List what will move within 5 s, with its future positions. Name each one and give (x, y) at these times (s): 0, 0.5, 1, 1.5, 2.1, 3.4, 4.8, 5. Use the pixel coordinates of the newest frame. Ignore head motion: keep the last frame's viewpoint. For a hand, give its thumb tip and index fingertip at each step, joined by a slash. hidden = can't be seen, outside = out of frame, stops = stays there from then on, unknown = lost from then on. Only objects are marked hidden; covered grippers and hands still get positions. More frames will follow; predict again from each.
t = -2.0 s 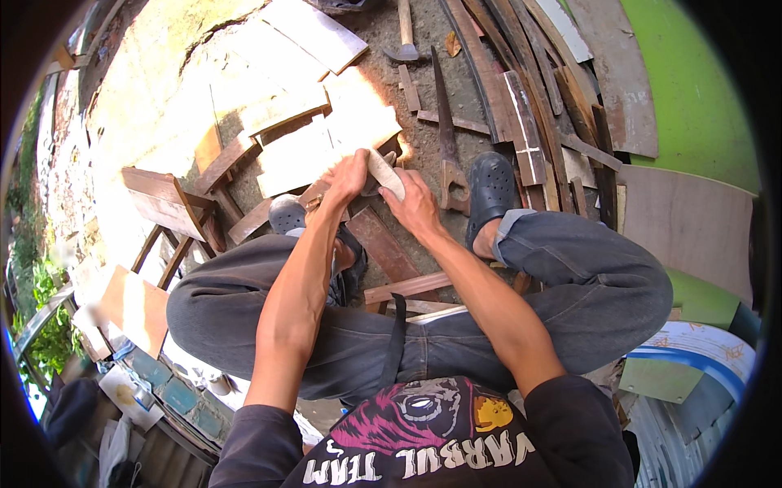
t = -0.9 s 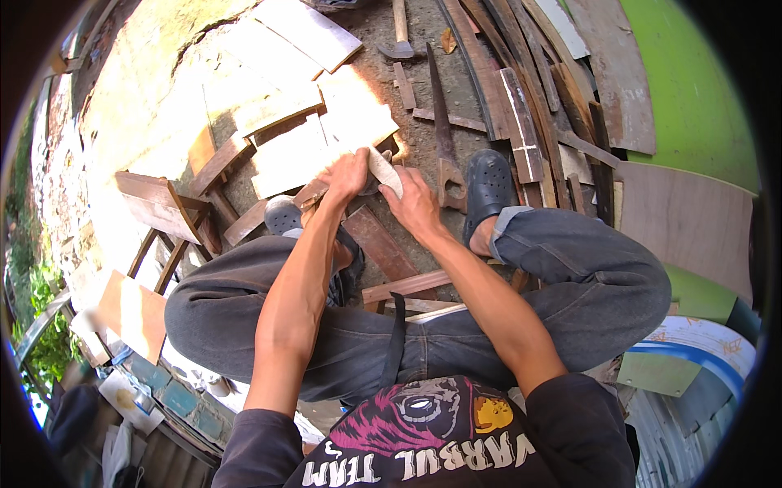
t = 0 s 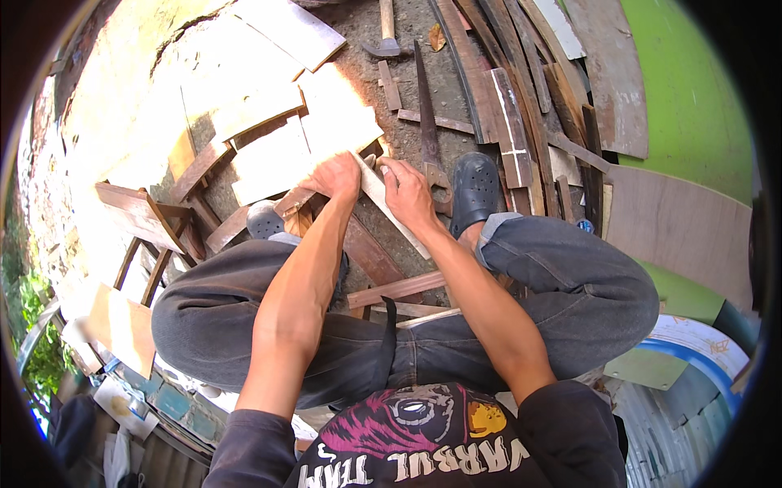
long pale wooden plank: (382, 199) (383, 202) (383, 204) (385, 210) (388, 207) (387, 211) (401, 182) (460, 167)
dark brown wooden block: (318, 183) (317, 183) (316, 186) (315, 187) (319, 185) (319, 183) (323, 161) (329, 162)
left hand: (341, 153)/(341, 166) (340, 153)/(339, 162) (342, 152)/(343, 166) (339, 152)/(340, 162) (341, 153)/(343, 164) (341, 154)/(342, 167) (336, 130)/(340, 143) (339, 133)/(329, 137)
right hand: (382, 172)/(384, 161) (369, 153)/(372, 151) (363, 151)/(367, 154) (365, 155)/(366, 154) (365, 153)/(368, 154) (365, 153)/(365, 154) (434, 176)/(427, 164) (484, 175)/(471, 164)

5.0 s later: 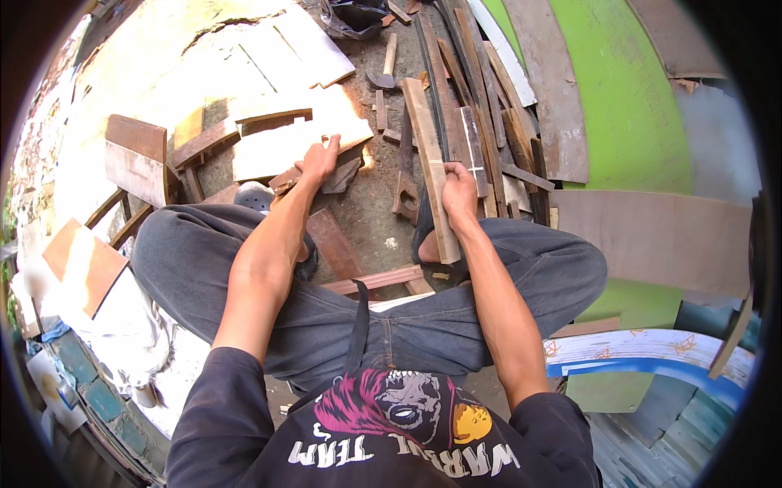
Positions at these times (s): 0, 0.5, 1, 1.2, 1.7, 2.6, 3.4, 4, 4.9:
long pale wooden plank: (431, 171) (486, 198) (456, 192) (446, 197) (396, 188) (354, 180) stops
left hand: (337, 136)/(323, 144) (338, 160)/(328, 155) (334, 151)/(323, 150) (336, 145)/(326, 144) (339, 173)/(319, 159) (339, 169)/(317, 169) (333, 159)/(322, 176) stops
right hand: (450, 176)/(440, 169) (505, 174)/(469, 191) (461, 173)/(447, 195) (441, 182)/(437, 201) (390, 201)/(406, 199) (360, 200)/(373, 186) (356, 191)/(371, 180) stops

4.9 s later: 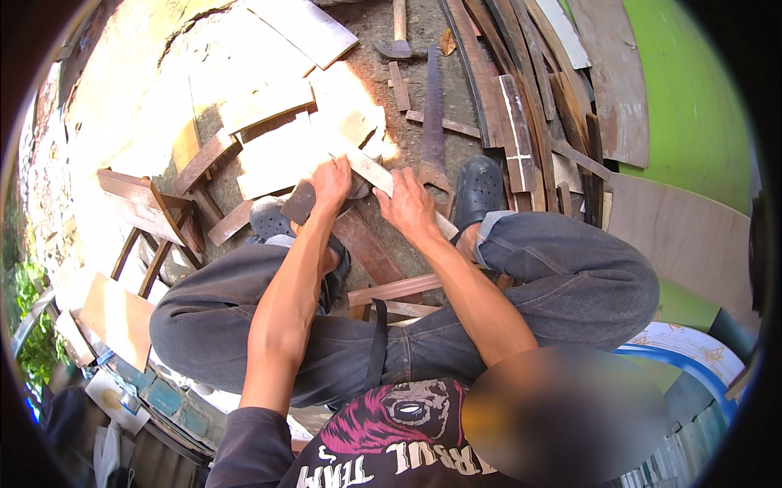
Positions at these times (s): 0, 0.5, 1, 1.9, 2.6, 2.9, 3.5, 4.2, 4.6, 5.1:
left hand: (344, 153)/(339, 169) (343, 155)/(338, 165) (347, 154)/(344, 163) (359, 153)/(353, 160) (355, 150)/(358, 155) (354, 150)/(356, 157) (353, 146)/(352, 154) (360, 154)/(355, 159) (362, 153)/(354, 159) (353, 146)/(350, 154)
right hand: (380, 193)/(395, 179) (379, 193)/(395, 179) (380, 193)/(395, 179) (386, 153)/(385, 145) (354, 143)/(349, 136) (352, 138)/(345, 130) (347, 134)/(343, 125) (380, 155)/(375, 153) (377, 141)/(373, 138) (343, 133)/(344, 126)

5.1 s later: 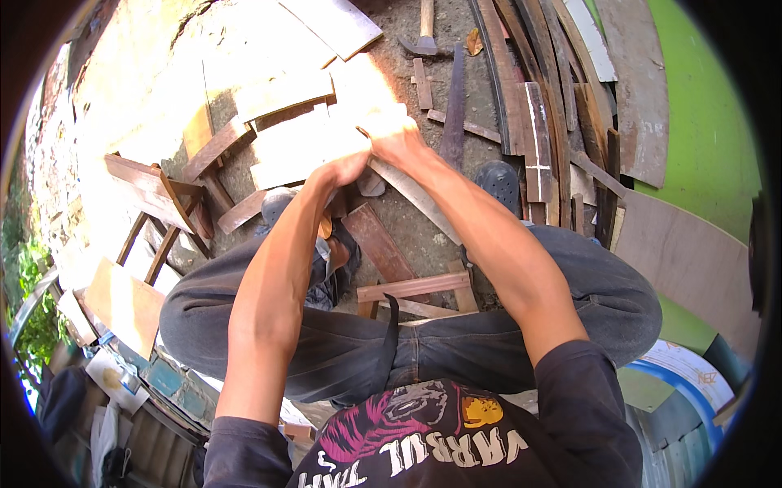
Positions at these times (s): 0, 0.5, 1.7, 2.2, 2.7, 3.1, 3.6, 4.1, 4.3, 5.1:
long pale wooden plank: (397, 179) (400, 182) (399, 180) (404, 180) (407, 175) (519, 134) (555, 194) (528, 179) (523, 182) (525, 163)
dark brown wooden block: (343, 156) (344, 157) (343, 157) (348, 154) (354, 145) (354, 140) (361, 157) (363, 161) (365, 158) (386, 162)
left hand: (371, 143)/(367, 150) (378, 146)/(373, 152) (372, 147)/(369, 154) (378, 149)/(371, 152) (374, 139)/(363, 149) (373, 151)/(344, 155) (379, 164)/(353, 154) (378, 151)/(353, 153) (383, 142)/(358, 149) (399, 141)/(384, 95)
right hand: (361, 129)/(363, 121) (370, 132)/(366, 127) (367, 130)/(364, 127) (442, 171)/(436, 168) (402, 191)/(414, 174) (506, 167)/(521, 151) (542, 219)/(545, 208) (518, 208)/(529, 197) (512, 214)/(526, 197) (514, 201)/(529, 180)

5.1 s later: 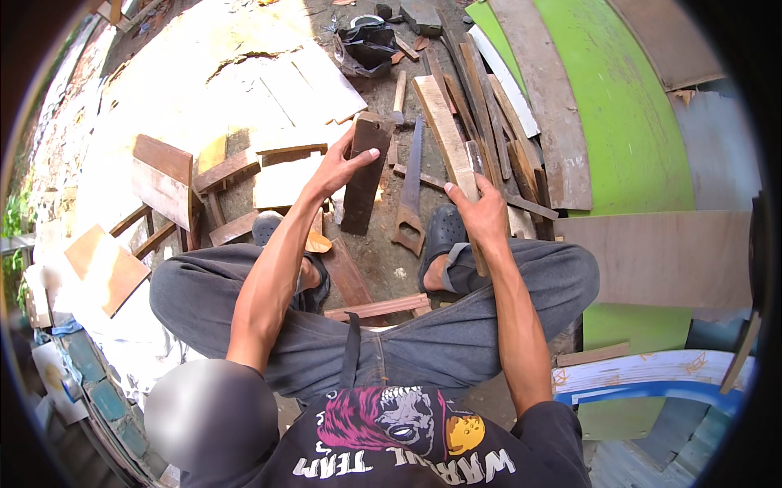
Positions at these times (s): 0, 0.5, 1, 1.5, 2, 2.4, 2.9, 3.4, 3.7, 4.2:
long pale wooden plank: (457, 165) (447, 168) (426, 155) (415, 137) (385, 156) (394, 159) (390, 186) (394, 183) (346, 212) (334, 223)
dark brown wooden block: (365, 173) (373, 196) (385, 164) (375, 167) (351, 175) (354, 188) (349, 204) (351, 207) (358, 208) (348, 206)
left hand: (376, 153)/(368, 131) (376, 159)/(385, 147) (397, 178)/(371, 120) (375, 165)/(347, 130) (357, 175)/(338, 162) (367, 190)/(348, 177) (360, 214)/(351, 199) (343, 215)/(357, 205) (310, 227)/(347, 202) (350, 227)/(347, 209)
right hand: (452, 187)/(463, 181) (432, 185)/(437, 187) (407, 170)/(411, 171) (388, 161)/(397, 151) (359, 190)/(368, 179) (376, 199)/(387, 183) (377, 230)/(386, 213) (385, 236)/(402, 218) (370, 258)/(389, 222) (370, 267)/(387, 223)

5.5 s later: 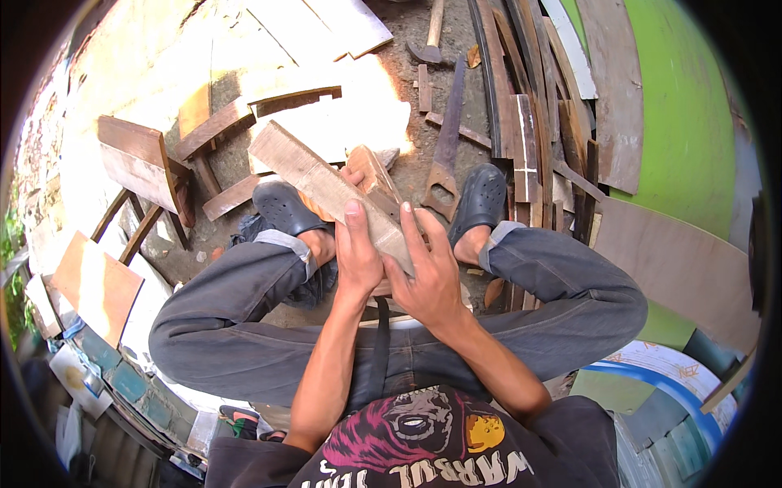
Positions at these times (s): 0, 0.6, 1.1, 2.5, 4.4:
long pale wooden plank: (335, 198) (329, 183) (330, 181) (342, 191) (337, 184)
left hand: (347, 201)/(361, 173) (330, 187)/(353, 165) (331, 184)/(354, 164) (346, 189)/(354, 173) (361, 200)/(364, 173)
right hand: (386, 258)/(409, 206) (379, 246)/(400, 197) (380, 247)/(402, 196) (405, 248)/(414, 208) (402, 225)/(402, 212)

